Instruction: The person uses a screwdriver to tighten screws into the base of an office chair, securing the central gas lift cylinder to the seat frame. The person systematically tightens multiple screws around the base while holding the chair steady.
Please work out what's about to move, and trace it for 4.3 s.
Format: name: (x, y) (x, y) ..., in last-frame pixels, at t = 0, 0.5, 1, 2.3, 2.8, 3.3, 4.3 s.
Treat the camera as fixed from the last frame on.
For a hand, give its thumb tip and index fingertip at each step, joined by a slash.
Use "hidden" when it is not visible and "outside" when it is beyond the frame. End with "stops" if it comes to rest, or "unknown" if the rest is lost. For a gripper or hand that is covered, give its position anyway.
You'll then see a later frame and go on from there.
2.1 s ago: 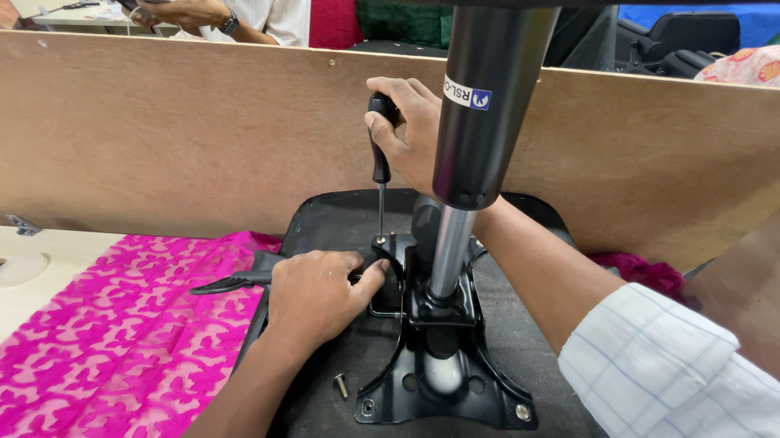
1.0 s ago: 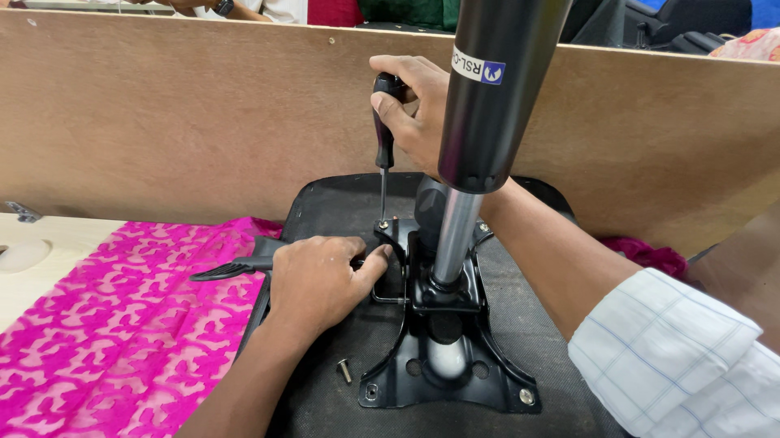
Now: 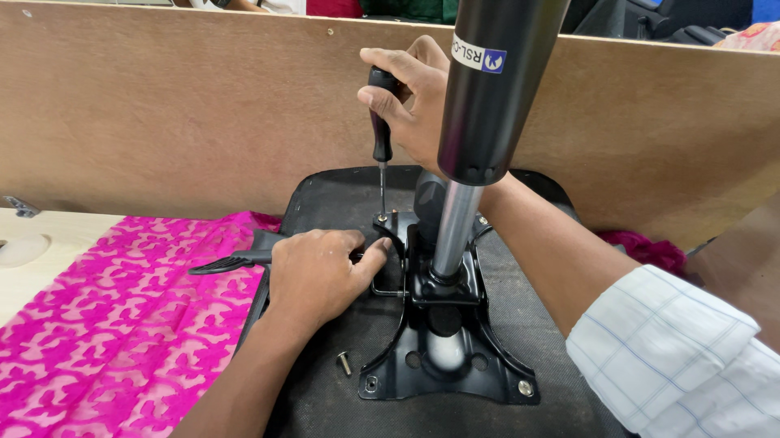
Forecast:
right hand: (354, 95)/(367, 51) (352, 103)/(369, 61) (349, 110)/(359, 64) (364, 81)/(376, 41) (352, 94)/(364, 50) (356, 93)/(365, 46) (364, 71)/(374, 39)

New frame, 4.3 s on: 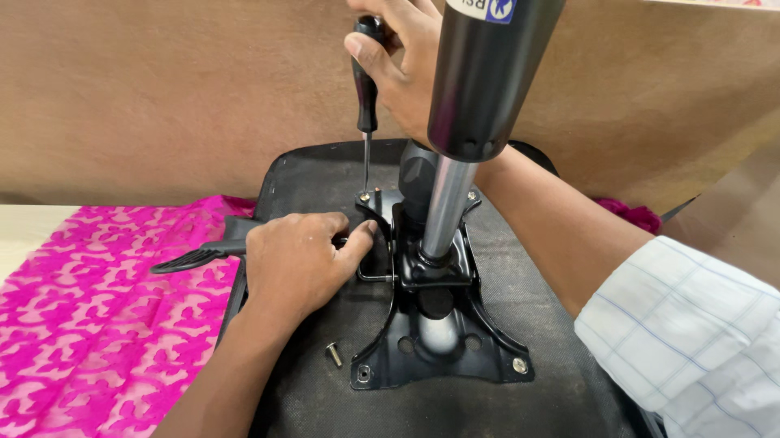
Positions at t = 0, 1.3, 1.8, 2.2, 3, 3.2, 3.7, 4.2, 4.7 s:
black-handled screwdriver: (367, 103) (354, 106) stops
right hand: (342, 33)/outside (331, 64)/(338, 16) (322, 70)/(334, 12) (321, 68)/(330, 17) (352, 47)/(359, 29) (321, 69)/(335, 24) (326, 59)/(338, 25) (328, 56)/(342, 16) (328, 75)/(342, 25)

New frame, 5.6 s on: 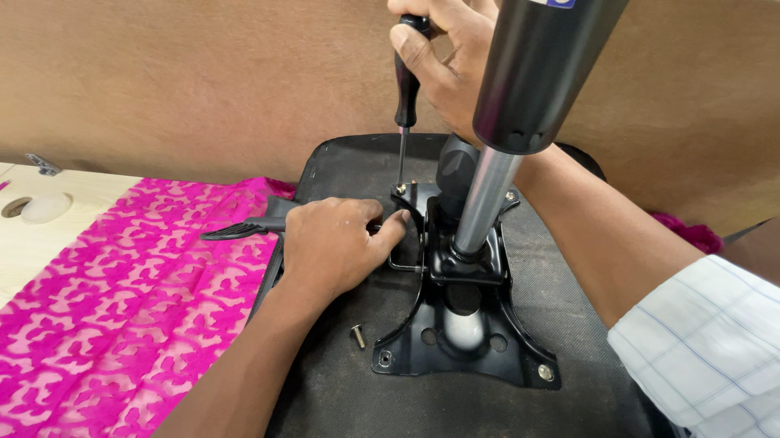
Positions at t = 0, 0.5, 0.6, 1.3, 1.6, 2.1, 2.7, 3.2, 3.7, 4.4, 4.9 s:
right hand: (399, 38)/(403, 10) (401, 27)/(399, 9) (395, 43)/(402, 12) (395, 34)/(415, 29) (388, 33)/outside (407, 32)/(402, 3) (397, 35)/(396, 0) (397, 33)/(404, 1) (397, 43)/(401, 10) (381, 42)/outside (398, 30)/outside

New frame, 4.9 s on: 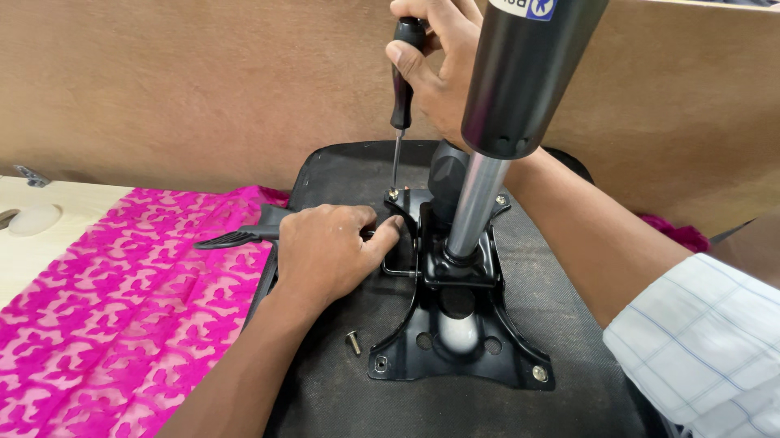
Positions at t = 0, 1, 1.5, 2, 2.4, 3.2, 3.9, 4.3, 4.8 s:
right hand: (387, 41)/(400, 6) (380, 61)/(400, 18) (376, 73)/(390, 15) (379, 58)/(392, 15) (381, 49)/(394, 22) (377, 60)/(396, 14) (399, 45)/(405, 4) (373, 62)/(390, 10) (410, 51)/(404, 7)

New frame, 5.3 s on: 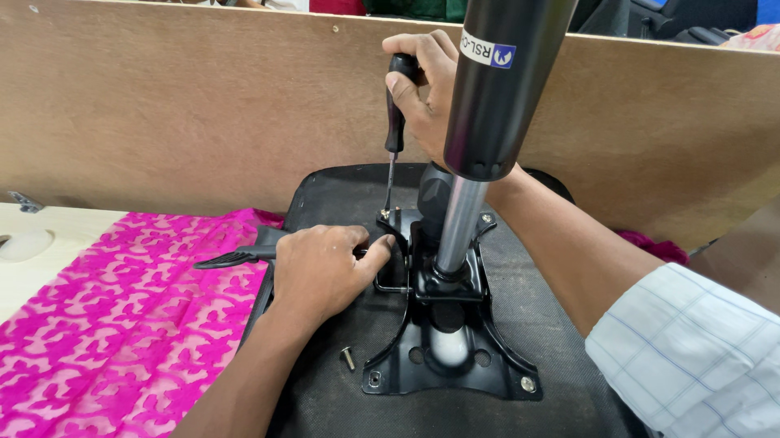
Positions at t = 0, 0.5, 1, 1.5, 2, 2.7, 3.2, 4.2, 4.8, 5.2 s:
right hand: (389, 72)/(391, 44) (370, 96)/(385, 42) (363, 99)/(376, 50) (365, 100)/(380, 55) (374, 86)/(376, 52) (372, 94)/(383, 52) (384, 90)/(391, 39) (376, 98)/(389, 43) (370, 117)/(389, 51) (374, 108)/(391, 40)

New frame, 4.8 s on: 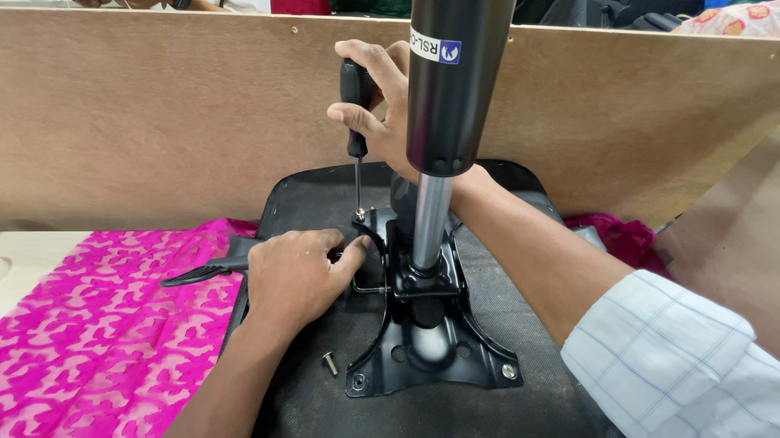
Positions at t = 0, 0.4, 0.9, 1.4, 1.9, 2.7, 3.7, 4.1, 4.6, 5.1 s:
black-handled screwdriver: (357, 131) (359, 128) (368, 123) (372, 129) (373, 133) (592, 168) (630, 306) (630, 301) (622, 295) (619, 300)
left hand: (364, 244)/(340, 252) (365, 242)/(338, 254) (369, 213)/(368, 208) (381, 202)/(351, 205) (359, 174)/(336, 193) (387, 245)/(368, 282) (446, 388)/(424, 376) (516, 410)/(505, 333) (507, 387)/(512, 331) (512, 393)/(519, 340)
right hand: (335, 117)/(347, 47) (338, 107)/(348, 36) (347, 102)/(373, 21) (352, 104)/(375, 35) (353, 106)/(377, 36) (593, 132)/(670, 75) (636, 295)/(625, 290) (636, 296)/(631, 271) (633, 290)/(619, 267) (627, 293)/(617, 267)

